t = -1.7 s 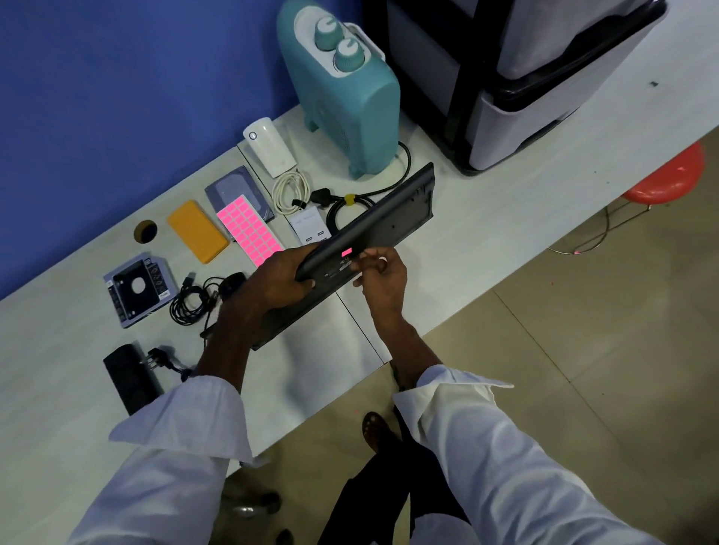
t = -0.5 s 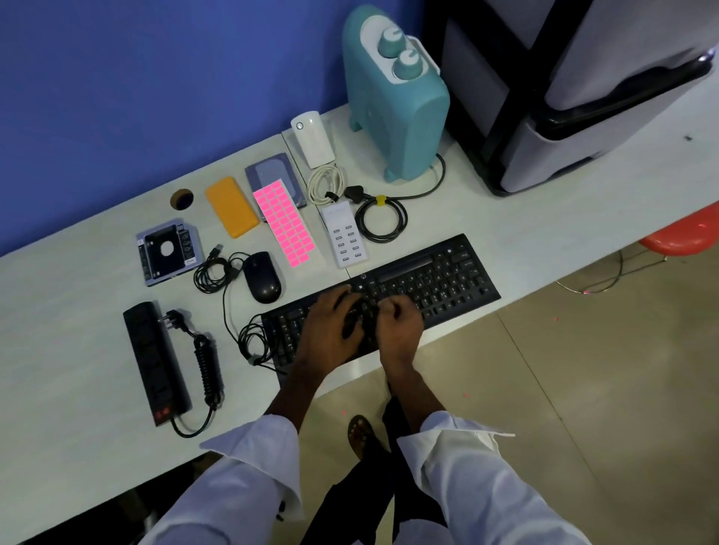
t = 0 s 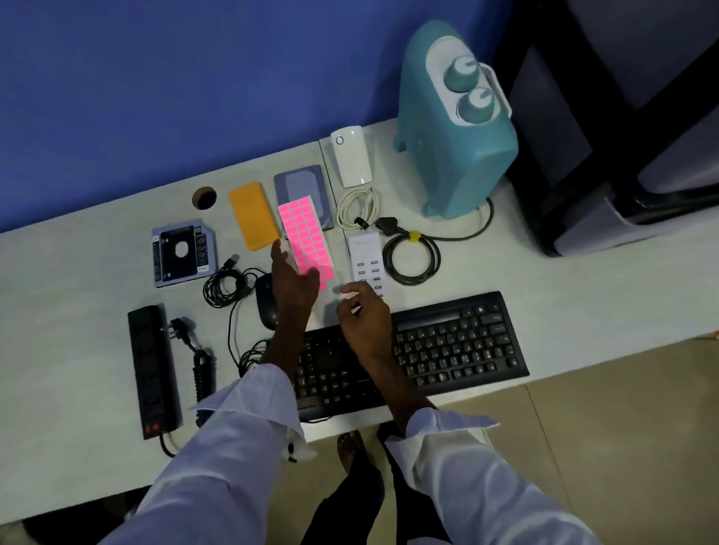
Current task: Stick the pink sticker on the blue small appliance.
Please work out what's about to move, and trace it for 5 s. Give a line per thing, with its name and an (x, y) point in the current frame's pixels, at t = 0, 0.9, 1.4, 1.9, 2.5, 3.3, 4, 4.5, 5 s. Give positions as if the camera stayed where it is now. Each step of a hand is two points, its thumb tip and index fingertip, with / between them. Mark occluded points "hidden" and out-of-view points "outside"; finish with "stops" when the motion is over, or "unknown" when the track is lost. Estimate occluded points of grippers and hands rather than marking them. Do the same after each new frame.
sheet of pink stickers: (308, 245) (308, 237) (299, 235) (285, 208) (352, 167) stops
teal fan heater: (455, 124) (455, 124) (455, 124) (455, 124) (455, 124) (446, 122) (400, 141) (382, 158) (393, 165)
small pink sticker: hidden hidden hidden (322, 250) (411, 216) (518, 162) (483, 151) (483, 122) (480, 104)
left hand: (314, 270)/(279, 246) (314, 267)/(307, 255) (313, 272)/(314, 264) (318, 251)/(321, 248) (418, 216)/(408, 209) (511, 103)/(435, 56) (421, 152)/(385, 142) (348, 188)/(361, 183) (354, 201)/(383, 191)
right hand: (344, 302)/(341, 292) (328, 278)/(328, 276) (325, 280)/(322, 278) (341, 250)/(346, 257) (422, 223)/(415, 219) (516, 162)/(522, 153) (484, 154)/(483, 149) (491, 118)/(481, 112) (489, 98)/(485, 97)

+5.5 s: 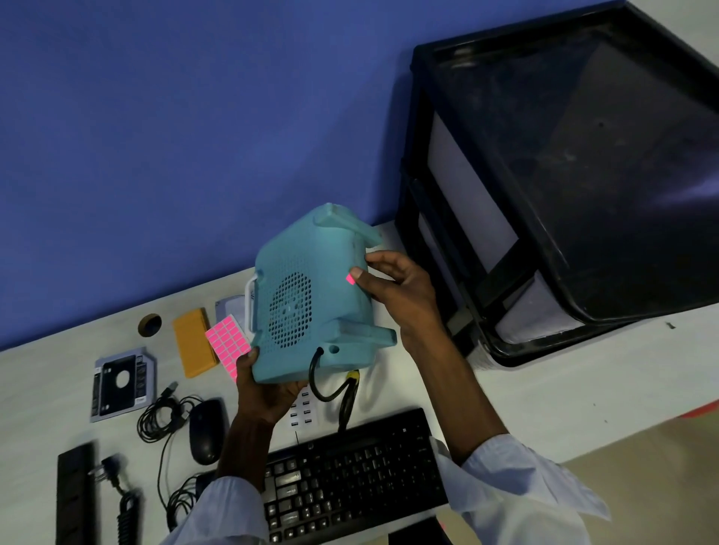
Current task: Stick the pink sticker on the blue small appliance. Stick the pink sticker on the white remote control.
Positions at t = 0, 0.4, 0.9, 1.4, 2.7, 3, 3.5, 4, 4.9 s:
sheet of pink stickers: (230, 347) (230, 347) (230, 347) (230, 347) (221, 362) (216, 354) (220, 357) (231, 355) (245, 353)
teal fan heater: (315, 297) (315, 292) (319, 282) (354, 273) (361, 271) stops
small pink sticker: (351, 279) (374, 276) hidden hidden hidden hidden hidden hidden hidden
small pink sticker: hidden hidden hidden hidden hidden hidden (226, 383) (225, 378) (283, 295)
left hand: (271, 340)/(297, 328) (278, 333)/(284, 318) (330, 303)/(290, 291) (393, 301)/(323, 268) (233, 378)/(223, 374) (219, 363)/(212, 368) (227, 390)/(225, 373) (224, 379)/(223, 374) (269, 294)/(262, 277)
right hand: (354, 276)/(368, 261) (366, 294)/(373, 292) (369, 311)/(369, 315) (398, 317)/(387, 325) (241, 377)/(251, 360) (233, 395)/(239, 381) (236, 388)/(235, 383) (241, 384)/(256, 378) (283, 300)/(285, 296)

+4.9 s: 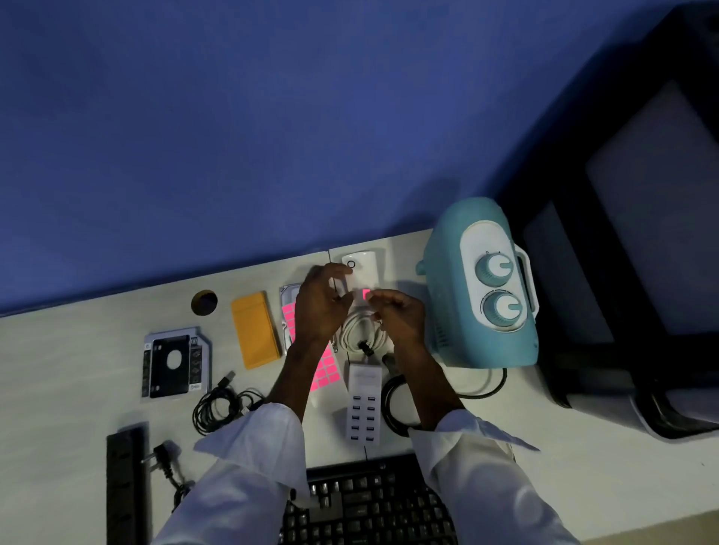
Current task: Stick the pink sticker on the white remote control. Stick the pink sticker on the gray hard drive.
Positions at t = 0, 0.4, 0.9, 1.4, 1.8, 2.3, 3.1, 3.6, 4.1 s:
sheet of pink stickers: (319, 362) (319, 362) (319, 362) (319, 362) (319, 362) (303, 349) (296, 342) (297, 349) (296, 342)
small pink sticker: (366, 294) (366, 268) stops
left hand: (355, 293)/(349, 273) (366, 274)/(360, 250) (368, 268)/(361, 249) (353, 284)/(350, 251) (311, 368)/(301, 355) (302, 385)/(289, 372) (319, 392)/(313, 369) (313, 385)/(310, 368) (307, 382)/(309, 367)
right hand: (367, 301)/(369, 297) (367, 273)/(369, 271) (360, 264)/(369, 266) (368, 288)/(378, 292) (343, 349)/(343, 343) (326, 389)/(337, 386) (323, 387)/(324, 384) (319, 376)/(325, 371) (307, 382)/(303, 373)

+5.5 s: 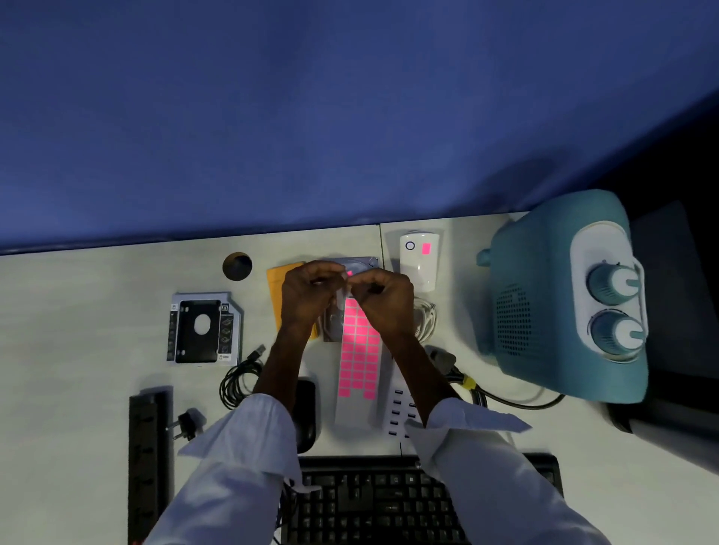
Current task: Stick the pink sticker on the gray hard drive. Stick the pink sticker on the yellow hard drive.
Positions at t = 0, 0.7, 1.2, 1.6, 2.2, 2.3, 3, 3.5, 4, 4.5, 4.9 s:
sheet of pink stickers: (359, 360) (359, 360) (359, 360) (359, 360) (335, 335) (346, 326) (351, 331) (351, 341) (329, 342) stops
small pink sticker: hidden hidden hidden hidden hidden hidden hidden hidden (342, 388) (326, 357) (318, 333)
left hand: (341, 278)/(341, 271) (351, 271)/(346, 271) (350, 270)/(334, 280) (345, 344)/(335, 341) (323, 350)/(317, 349) (329, 357)/(313, 348) (350, 393)/(344, 371) (347, 390)/(343, 379) (332, 391)/(335, 389) (297, 365)/(296, 348) (316, 340)/(280, 306)
right hand: (358, 284)/(352, 278) (359, 282)/(357, 285) (383, 297)/(383, 297) (379, 326)/(375, 321) (353, 385)/(354, 373) (356, 379)/(358, 368) (362, 386)/(360, 375) (358, 393)/(354, 396) (352, 386)/(351, 390) (332, 365)/(328, 354) (324, 336)/(321, 328)

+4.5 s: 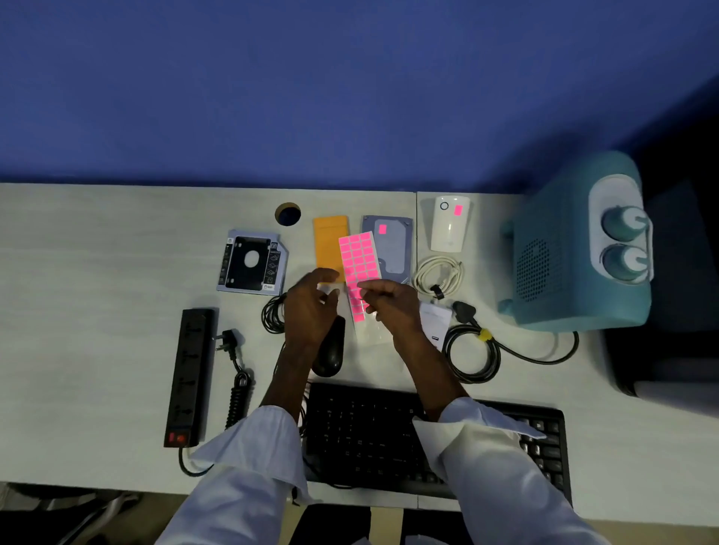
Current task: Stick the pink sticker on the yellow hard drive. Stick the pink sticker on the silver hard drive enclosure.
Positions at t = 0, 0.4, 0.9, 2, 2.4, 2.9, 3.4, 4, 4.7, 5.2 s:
sheet of pink stickers: (363, 281) (363, 281) (363, 281) (363, 281) (363, 281) (363, 281) (372, 280) (380, 274) (382, 275) (390, 275)
small pink sticker: (362, 289) (356, 269) (358, 263) (330, 256) (324, 253) hidden hidden hidden hidden hidden
small pink sticker: hidden hidden hidden hidden hidden hidden hidden hidden (364, 303) (340, 299)
left hand: (335, 292)/(337, 277) (352, 280)/(323, 248) (354, 261)/(319, 232) (324, 268)/(335, 258) (316, 253)/(323, 245) (349, 264)/(321, 244) (343, 280)/(335, 267) (358, 314)/(356, 304) (350, 317)/(362, 297) (328, 296)/(336, 290)
right hand: (367, 295)/(364, 287) (361, 272)/(359, 266) (363, 262)/(361, 257) (329, 253)/(334, 248) (342, 260)/(356, 246) (381, 286)/(391, 271) (380, 305)/(389, 295) (374, 312)/(373, 299) (376, 303)/(374, 303) (347, 300)/(342, 294)

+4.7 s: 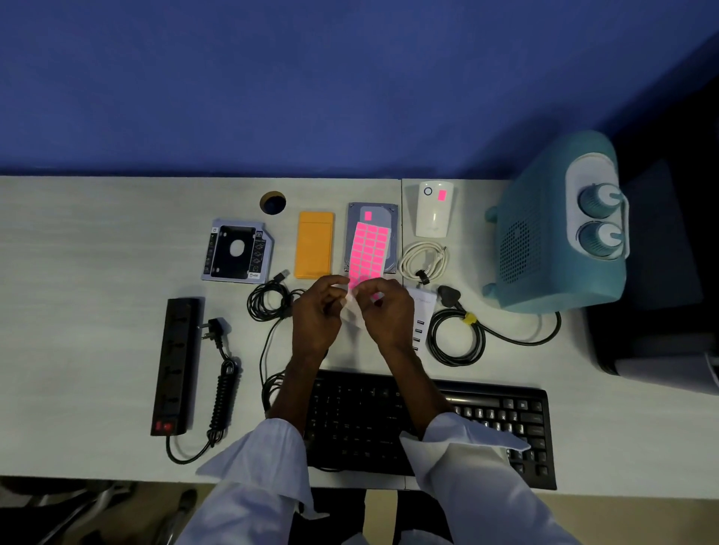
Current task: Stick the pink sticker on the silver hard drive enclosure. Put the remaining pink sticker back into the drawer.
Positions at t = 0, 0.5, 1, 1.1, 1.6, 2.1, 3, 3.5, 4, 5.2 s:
sheet of pink stickers: (366, 261) (374, 260) (374, 260) (374, 260) (374, 260) (374, 260) (374, 260) (375, 256) (375, 263) (586, 330)
silver and black hard drive enclosure: (237, 251) (237, 251) (239, 249) (240, 248) (234, 233) (245, 250) (247, 238) stops
small pink sticker: (348, 289) (324, 284) (286, 264) (281, 260) (256, 228) (242, 250) hidden hidden hidden hidden
left hand: (335, 303)/(346, 282) (312, 282)/(320, 276) (279, 263)/(219, 239) (278, 262)/(220, 235) (211, 218)/(246, 219) (223, 241)/(264, 232) (281, 244)/(240, 225) (305, 241)/(298, 228) (361, 283)/(348, 279) (604, 362)/(614, 359)
right hand: (360, 288)/(358, 287) (331, 286)/(326, 279) (290, 262)/(289, 260) (285, 258)/(285, 256) (261, 229)/(259, 223) (241, 244)/(248, 242) (313, 268)/(317, 247) (359, 279)/(364, 262) (382, 285)/(391, 271) (640, 402)/(632, 385)

